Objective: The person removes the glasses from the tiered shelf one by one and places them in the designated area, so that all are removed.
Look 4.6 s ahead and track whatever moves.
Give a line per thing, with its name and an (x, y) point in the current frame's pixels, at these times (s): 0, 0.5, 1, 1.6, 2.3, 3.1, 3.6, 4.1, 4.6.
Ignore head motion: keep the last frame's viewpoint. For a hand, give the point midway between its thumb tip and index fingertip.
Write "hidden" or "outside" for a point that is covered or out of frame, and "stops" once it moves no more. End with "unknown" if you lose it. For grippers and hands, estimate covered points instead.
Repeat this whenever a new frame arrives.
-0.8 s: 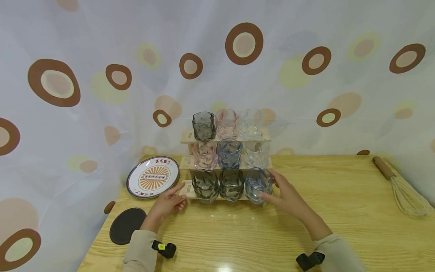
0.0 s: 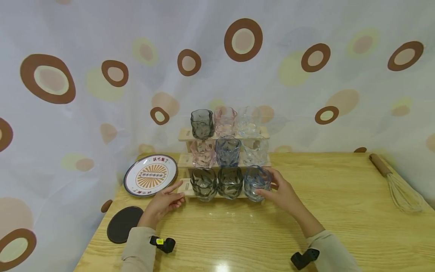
blue faceted glass: (258, 184) (258, 184) (270, 183) (287, 173) (287, 162) (283, 156) stops
right hand: (262, 177) (262, 177) (274, 176) (290, 168) (291, 157) (285, 151) (286, 150) (287, 150) (291, 150)

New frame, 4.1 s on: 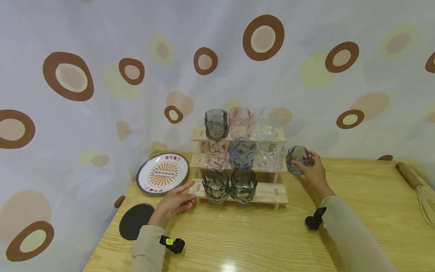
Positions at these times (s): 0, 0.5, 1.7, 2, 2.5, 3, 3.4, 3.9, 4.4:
right hand: (304, 154) (309, 155) (304, 166) (294, 175) (276, 183) (263, 184) (256, 183) (251, 179) (250, 177)

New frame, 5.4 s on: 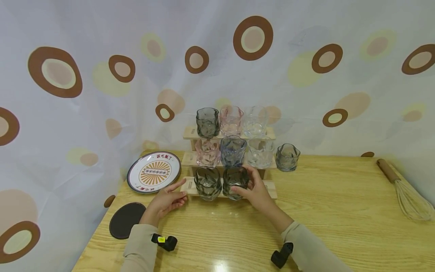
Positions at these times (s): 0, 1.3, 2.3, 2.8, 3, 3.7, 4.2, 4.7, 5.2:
dark grey faceted glass: (236, 183) (281, 183) (320, 167) (324, 163) (320, 162) (311, 159) stops
right hand: (242, 174) (288, 175) (326, 158) (328, 155) (324, 155) (314, 151) stops

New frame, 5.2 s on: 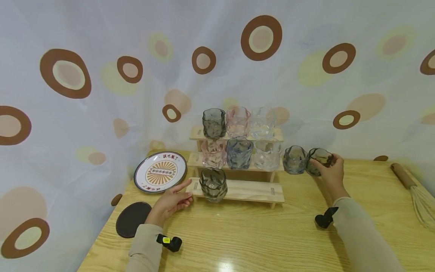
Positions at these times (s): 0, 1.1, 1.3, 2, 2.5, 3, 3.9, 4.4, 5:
right hand: (322, 155) (339, 158) (341, 160) (317, 171) (293, 183) (266, 189) (230, 181) (223, 178) (221, 176)

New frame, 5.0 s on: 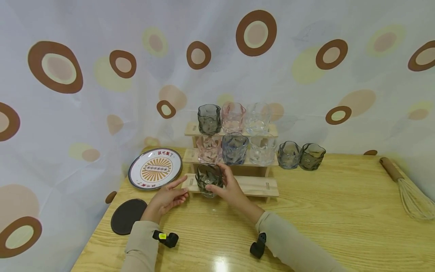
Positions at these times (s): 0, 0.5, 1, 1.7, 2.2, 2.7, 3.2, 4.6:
dark grey faceted glass: (209, 181) (210, 181) (216, 184) (245, 189) (279, 187) (310, 179) (334, 173) (339, 158)
right hand: (217, 172) (217, 173) (223, 177) (252, 181) (286, 180) (316, 171) (339, 166) (342, 151)

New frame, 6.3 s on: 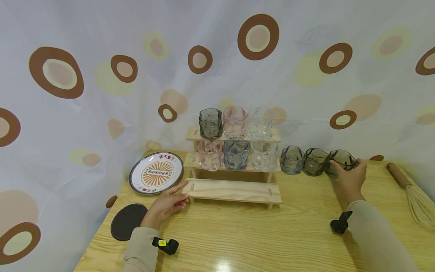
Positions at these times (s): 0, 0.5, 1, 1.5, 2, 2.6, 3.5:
right hand: (344, 157) (348, 156) (352, 152) (342, 152) (313, 153) (284, 151) (271, 146)

